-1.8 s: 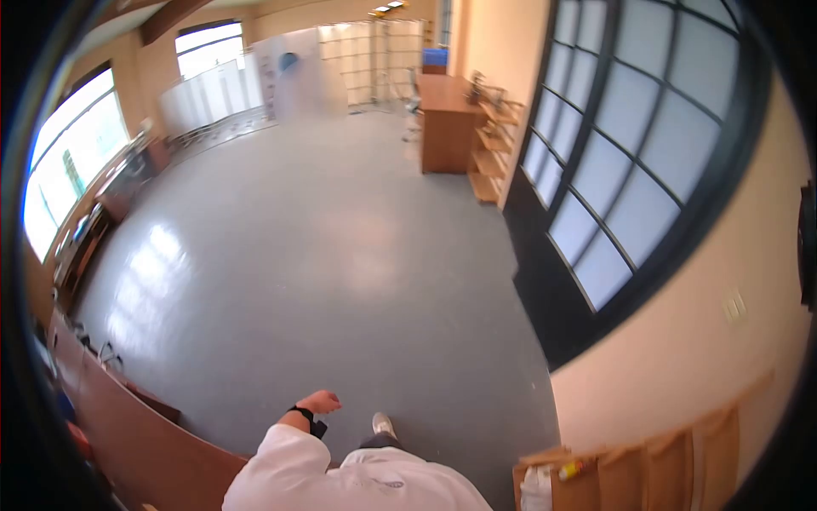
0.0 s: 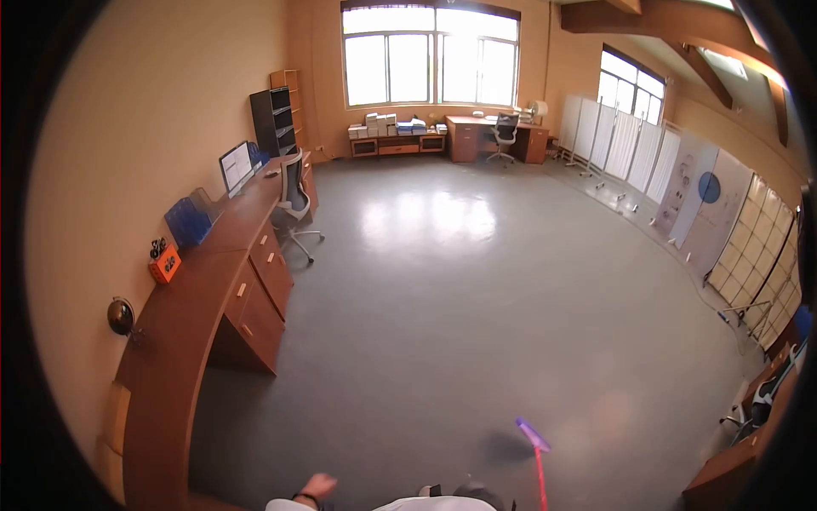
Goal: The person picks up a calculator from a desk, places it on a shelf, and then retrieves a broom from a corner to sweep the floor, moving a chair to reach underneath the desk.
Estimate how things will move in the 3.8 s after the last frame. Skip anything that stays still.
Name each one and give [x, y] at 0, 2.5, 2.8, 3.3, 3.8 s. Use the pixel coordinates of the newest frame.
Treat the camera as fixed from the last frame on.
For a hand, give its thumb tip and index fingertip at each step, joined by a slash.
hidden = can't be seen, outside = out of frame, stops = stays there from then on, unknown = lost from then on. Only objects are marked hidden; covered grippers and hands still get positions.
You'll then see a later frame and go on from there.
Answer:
purple broom with red handle: [540, 470] [417, 177] [406, 171] [376, 149] [361, 146]
left hand: [337, 483]/[333, 482] [358, 187]/[357, 189] [351, 160]/[350, 163] [345, 170]/[345, 173] [329, 154]/[329, 156]
right hand: outside [429, 181]/[433, 183] [419, 172]/[423, 174] [391, 150]/[393, 151] [375, 143]/[378, 144]

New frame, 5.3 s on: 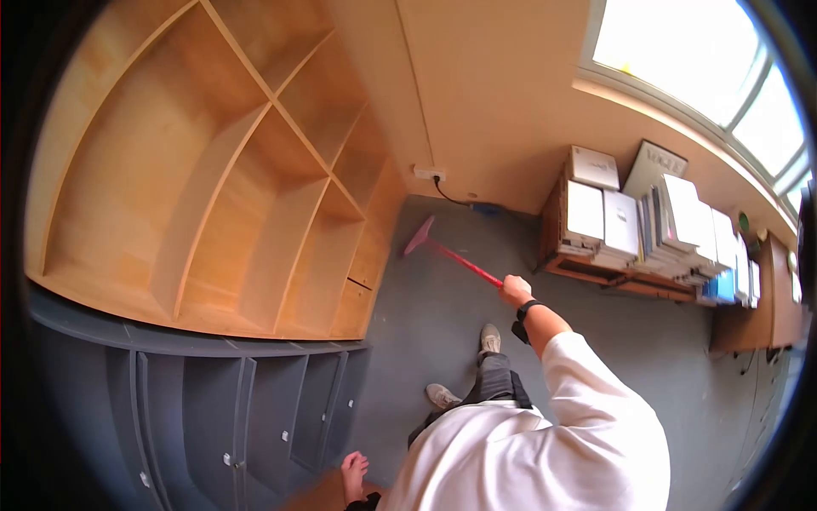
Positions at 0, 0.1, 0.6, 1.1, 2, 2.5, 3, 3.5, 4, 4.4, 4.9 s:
purple broom with red handle: [461, 261] [463, 238] [532, 303] [529, 278] [525, 373] [436, 372] [539, 466] [537, 451] [545, 398] [624, 445] [615, 383]
left hand: [361, 457]/[362, 455] [371, 465]/[372, 463] [378, 431]/[379, 428] [357, 442]/[358, 439] outside outside outside outside outside outside outside
right hand: [505, 289]/[507, 288] [501, 265]/[504, 266] [565, 363]/[569, 370] [534, 331]/[537, 337] [568, 431]/[577, 433] [462, 409]/[464, 410] [585, 509]/[590, 505] [581, 486]/[587, 486] [585, 439]/[584, 435] [654, 490]/[657, 494] [636, 403]/[639, 402]

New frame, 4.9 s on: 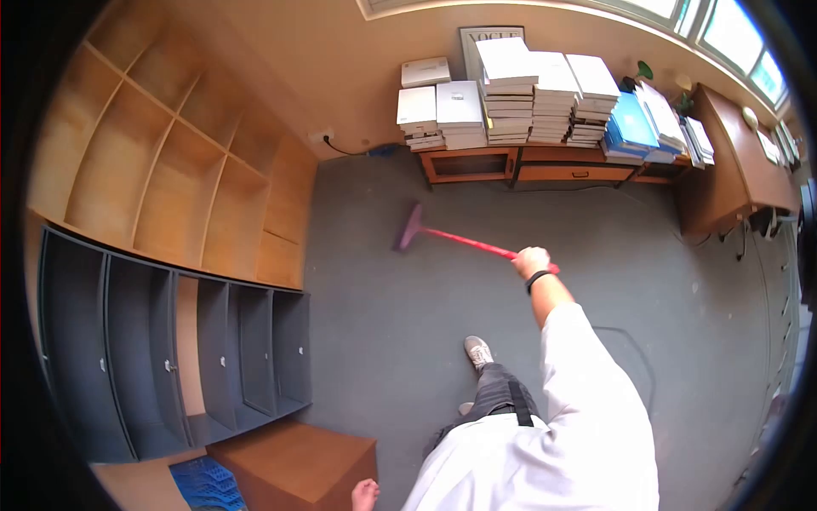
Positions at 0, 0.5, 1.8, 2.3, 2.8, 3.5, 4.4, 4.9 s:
purple broom with red handle: [472, 243] [553, 375] [524, 441] [449, 391] [357, 433] [368, 480] [463, 477] [360, 426]
left hand: [374, 485]/[377, 483] [409, 504]/[411, 501] outside outside outside outside outside outside
right hand: [515, 264]/[525, 266] [584, 437]/[589, 438] [597, 468]/[607, 462] [489, 421]/[503, 424] [403, 457]/[416, 454] [432, 503]/[451, 502] [536, 499]/[550, 494] [413, 433]/[417, 430]

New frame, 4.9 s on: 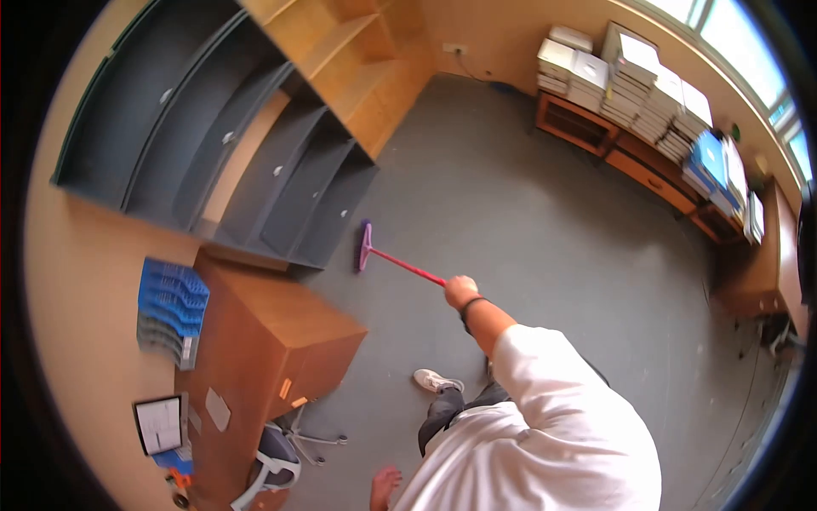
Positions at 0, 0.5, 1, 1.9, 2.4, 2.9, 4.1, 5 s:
purple broom with red handle: [405, 264] [562, 359] [541, 412] [614, 458] [594, 416] [603, 412] [646, 306] [634, 187]
left hand: [393, 472]/[395, 469] [399, 463]/[401, 460] [411, 493]/[413, 491] outside/[467, 510] outside/[487, 510] [447, 484]/[445, 483] [542, 372]/[537, 371] [533, 257]/[529, 261]
right hand: [455, 294]/[457, 295] [593, 430]/[598, 433] [586, 467]/[593, 470] [638, 503]/[643, 503] [618, 461]/[618, 460] [625, 466]/[627, 468] [669, 364]/[668, 371] [656, 238]/[656, 246]

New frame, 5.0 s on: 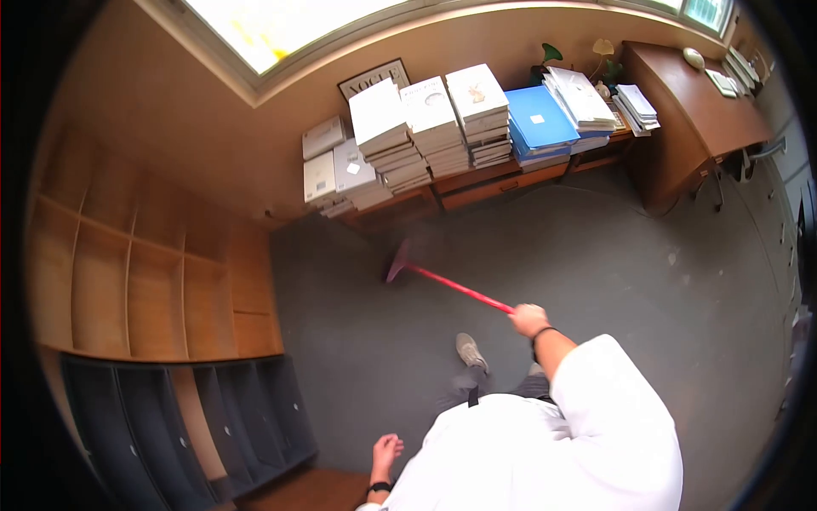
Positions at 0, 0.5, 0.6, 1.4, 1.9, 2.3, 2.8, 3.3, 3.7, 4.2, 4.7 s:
purple broom with red handle: [457, 286] [482, 273] [508, 290] [553, 230] [634, 287] [592, 225] [620, 294] [600, 355] [507, 316] [657, 407] [655, 347]
left hand: [396, 439]/[399, 438] [372, 430]/[375, 430] [373, 409]/[376, 409] [442, 435]/[442, 435] [505, 379]/[503, 377] [487, 410]/[486, 409] [471, 421]/[470, 420] [441, 444]/[442, 443] [438, 487]/[439, 486] [521, 461]/[518, 460] [565, 463]/[560, 461]
right hand: [514, 318]/[521, 320] [531, 318]/[540, 323] [562, 344]/[570, 349] [588, 256]/[594, 260] [676, 352]/[678, 362] [618, 268]/[620, 275] [641, 356]/[643, 365] [642, 410]/[645, 418] [538, 355]/[541, 354] [676, 462]/[678, 465] [680, 396]/[680, 399]

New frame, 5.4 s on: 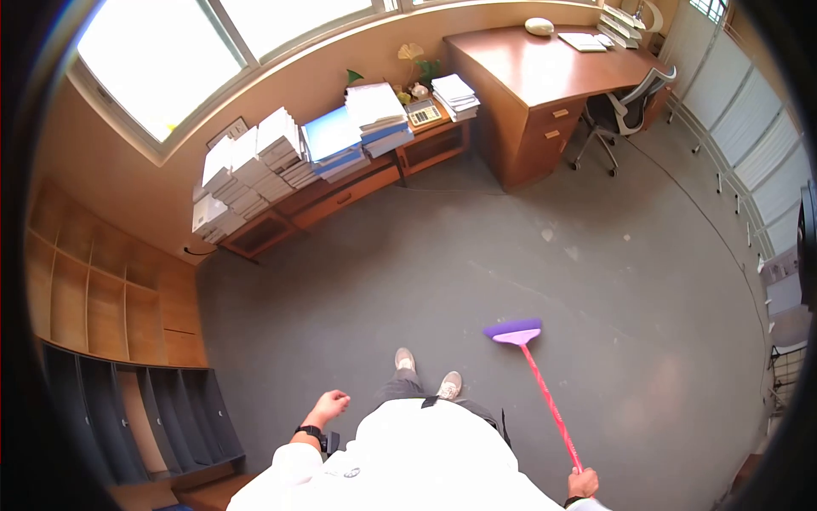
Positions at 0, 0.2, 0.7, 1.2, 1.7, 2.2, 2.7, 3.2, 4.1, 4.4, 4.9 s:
purple broom with red handle: [549, 399] [546, 372] [416, 227] [479, 210] [490, 196] [506, 167] [544, 263] [522, 229] [583, 429] [536, 336] [512, 416]
left hand: [349, 399]/[348, 400] [359, 379]/[358, 378] [322, 364]/[324, 366] [323, 318]/[326, 322] [360, 308]/[361, 313] [406, 279]/[404, 283] [400, 290]/[399, 293] [362, 423]/[363, 424] [421, 467]/[418, 464] [403, 510]/[403, 510] outside
right hand: [574, 470]/[581, 475] [576, 458]/[584, 463] [454, 266]/[462, 269] [511, 256]/[520, 263] [537, 231]/[546, 238] [545, 198]/[553, 202] [581, 321]/[585, 334] [523, 270]/[525, 281] [606, 497]/[611, 500] [557, 385]/[559, 391] [546, 471]/[554, 468]

